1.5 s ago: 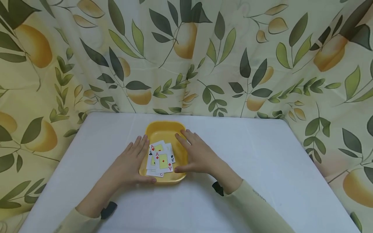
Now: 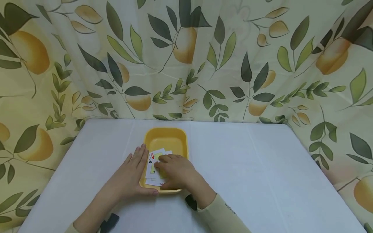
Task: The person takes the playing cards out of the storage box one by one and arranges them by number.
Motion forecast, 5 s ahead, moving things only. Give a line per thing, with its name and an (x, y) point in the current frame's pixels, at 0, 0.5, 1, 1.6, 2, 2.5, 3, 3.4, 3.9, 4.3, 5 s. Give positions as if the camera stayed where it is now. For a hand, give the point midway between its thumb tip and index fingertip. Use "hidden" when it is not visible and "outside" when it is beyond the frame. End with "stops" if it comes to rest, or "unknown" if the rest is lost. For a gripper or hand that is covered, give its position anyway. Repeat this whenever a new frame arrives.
ace of diamonds card: (163, 172) (164, 172) (165, 171) (180, 154) (196, 145) (205, 142) (206, 144) (206, 146) (205, 147) (205, 146) (200, 142)
right hand: (164, 177) (164, 174) (165, 170) (180, 153) (196, 143) (206, 140) (206, 143) (207, 145) (206, 147) (206, 145) (201, 142)

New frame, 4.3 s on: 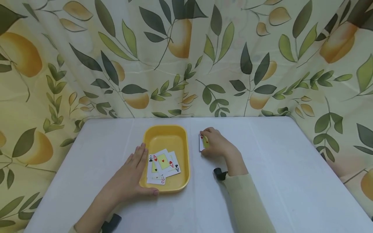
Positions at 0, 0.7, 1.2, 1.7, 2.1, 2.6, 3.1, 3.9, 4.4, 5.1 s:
ace of hearts card: (163, 161) (163, 161) (163, 161) (163, 161) (163, 161) (162, 163) (164, 166) (166, 169) (166, 169) (171, 157)
right hand: (207, 141) (202, 139) (201, 138) (190, 141) (174, 156) (170, 166) (170, 171) (168, 169) (167, 168) (172, 156)

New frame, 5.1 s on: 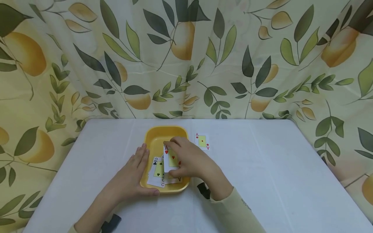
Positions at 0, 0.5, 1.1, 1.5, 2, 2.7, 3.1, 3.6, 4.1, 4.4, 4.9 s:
ace of hearts card: (173, 158) (188, 149) (202, 143) (207, 142) (216, 139) (221, 142) stops
right hand: (173, 157) (189, 148) (203, 141) (209, 140) (218, 138) (223, 142) (222, 143) (221, 140) (202, 138) (188, 147) (175, 164)

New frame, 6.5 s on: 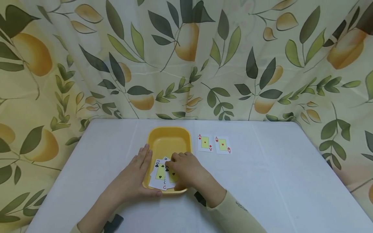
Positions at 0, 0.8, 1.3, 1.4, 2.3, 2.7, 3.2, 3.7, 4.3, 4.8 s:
ace of clubs card: (174, 174) (173, 165) (182, 165) (173, 173) (168, 173) (174, 160) (202, 150) (223, 145) (235, 142) (239, 144)
right hand: (176, 177) (176, 166) (188, 152) (185, 155) (170, 172) (177, 160) (204, 149) (226, 144) (237, 142) (243, 143)

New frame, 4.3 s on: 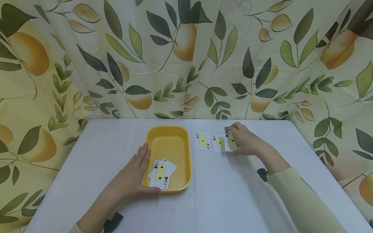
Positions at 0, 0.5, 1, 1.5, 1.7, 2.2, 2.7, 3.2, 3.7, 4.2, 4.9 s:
ace of clubs card: (232, 140) (237, 142) (238, 144) stops
two of clubs card: (161, 173) (161, 173) (161, 173) (161, 173) (161, 173) (161, 173) (161, 173) (159, 171) (163, 164) (168, 161) (185, 153)
right hand: (234, 141) (240, 142) (241, 143) (240, 145) (231, 144) (194, 153) (169, 168) (165, 173) (166, 165) (172, 161) (189, 153)

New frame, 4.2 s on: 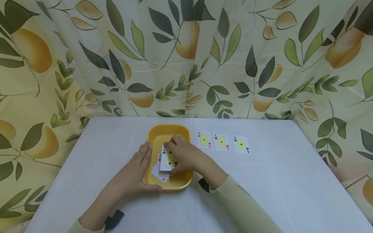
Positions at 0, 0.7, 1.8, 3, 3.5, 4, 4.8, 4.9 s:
two of clubs card: (170, 159) (186, 151) (210, 158) (206, 161) stops
right hand: (173, 160) (190, 151) (213, 158) (203, 154) (184, 160) (173, 161) (170, 167) (170, 167)

